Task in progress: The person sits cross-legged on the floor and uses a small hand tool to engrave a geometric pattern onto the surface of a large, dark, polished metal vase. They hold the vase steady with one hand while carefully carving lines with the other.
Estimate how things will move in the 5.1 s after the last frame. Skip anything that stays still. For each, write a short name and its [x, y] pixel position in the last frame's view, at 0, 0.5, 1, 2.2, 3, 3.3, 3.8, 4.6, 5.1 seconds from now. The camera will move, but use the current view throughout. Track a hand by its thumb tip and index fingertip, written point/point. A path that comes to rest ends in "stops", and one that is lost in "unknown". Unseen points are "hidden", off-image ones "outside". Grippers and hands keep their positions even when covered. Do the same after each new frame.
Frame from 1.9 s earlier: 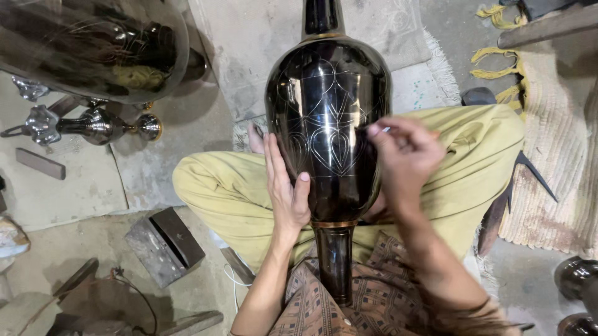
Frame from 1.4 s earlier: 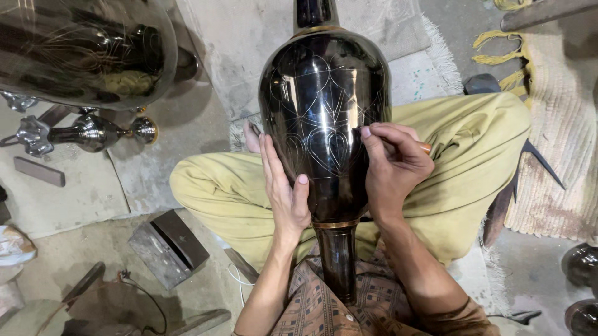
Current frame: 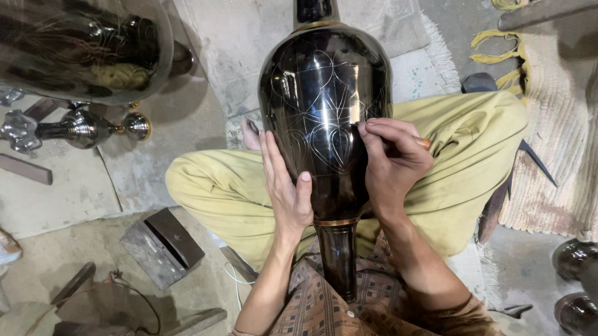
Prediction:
orange-handled engraving tool: [397, 136] [394, 134] [391, 134] [477, 157] [395, 131] [391, 128] [384, 128] [383, 125] [378, 121]
left hand: [304, 170]/[266, 132] [305, 170]/[267, 133] [305, 169]/[267, 132] [411, 206]/[412, 162] [332, 175]/[280, 134] [331, 174]/[281, 133] [333, 172]/[281, 131] [329, 170]/[280, 132] [326, 171]/[279, 132]
right hand: [362, 125]/[367, 125] [360, 125]/[364, 125] [355, 127]/[359, 127] [449, 150]/[459, 146] [359, 126]/[365, 121] [354, 121]/[359, 118] [350, 124]/[351, 121] [349, 122]/[349, 123] [346, 124]/[346, 125]

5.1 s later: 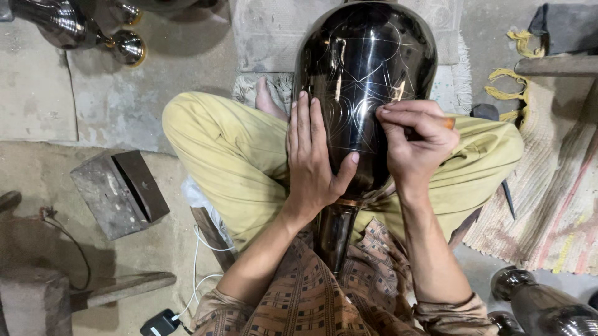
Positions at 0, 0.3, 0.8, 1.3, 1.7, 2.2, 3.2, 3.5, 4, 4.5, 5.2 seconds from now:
large dark engraved metal vase: [361, 100] [361, 100] [363, 101] [366, 101] [367, 102] [366, 104] [365, 104] [365, 104] [365, 103] [365, 105] [377, 104]
orange-handled engraving tool: [417, 118] [418, 115] [416, 112] [417, 108] [416, 107] [417, 106] [415, 107] [417, 110] [416, 111] [416, 117] [454, 98]
right hand: [382, 113]/[385, 113] [384, 112]/[385, 112] [385, 111]/[384, 112] [385, 113]/[383, 114] [383, 109]/[384, 112] [387, 111]/[385, 115] [386, 112]/[385, 118] [382, 121]/[386, 124] [383, 121]/[387, 125] [386, 127]/[389, 132] [415, 108]/[427, 92]

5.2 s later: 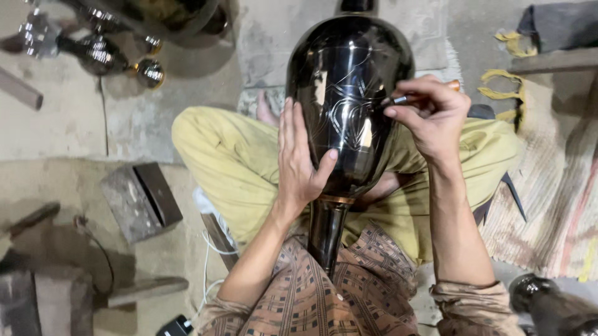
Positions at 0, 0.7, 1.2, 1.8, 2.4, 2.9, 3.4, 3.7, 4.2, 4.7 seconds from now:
orange-handled engraving tool: [420, 94] [409, 84] [411, 85] [410, 86] [416, 93] [418, 100] [419, 107] [418, 113] [417, 121] [416, 128]
right hand: [387, 107]/[395, 91] [378, 98]/[381, 93] [383, 98]/[386, 101] [384, 98]/[384, 101] [384, 102]/[391, 106] [386, 106]/[394, 109] [386, 110]/[395, 113] [386, 113]/[395, 117] [384, 118]/[394, 123] [385, 121]/[393, 127]

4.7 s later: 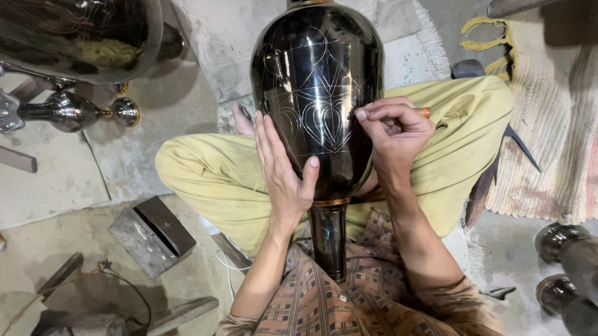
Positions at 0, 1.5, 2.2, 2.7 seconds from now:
large dark engraved metal vase: [320, 103] [319, 114] [317, 121] [316, 125]
orange-handled engraving tool: [395, 113] [390, 138] [386, 146] [383, 151]
right hand: [361, 112]/[371, 117] [358, 129]/[365, 136] [352, 136]/[359, 145] [350, 142]/[355, 150]

